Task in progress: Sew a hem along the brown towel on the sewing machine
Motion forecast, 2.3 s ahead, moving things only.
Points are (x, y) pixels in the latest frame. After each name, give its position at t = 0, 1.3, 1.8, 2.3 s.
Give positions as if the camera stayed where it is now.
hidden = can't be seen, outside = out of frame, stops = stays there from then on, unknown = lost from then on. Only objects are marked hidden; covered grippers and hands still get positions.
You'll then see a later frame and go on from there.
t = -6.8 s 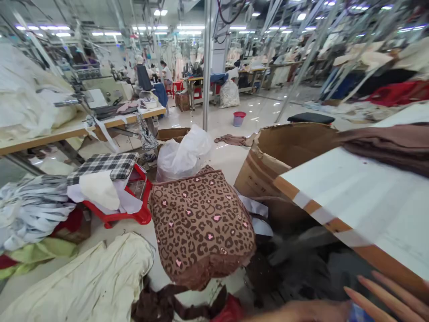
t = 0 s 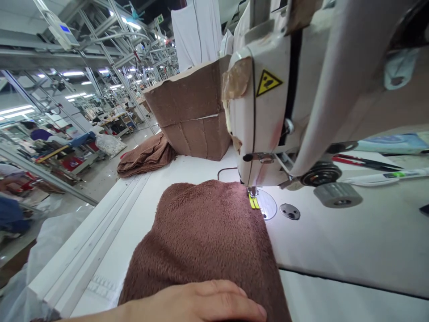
brown towel: hidden (206, 181) (201, 171) (196, 185)

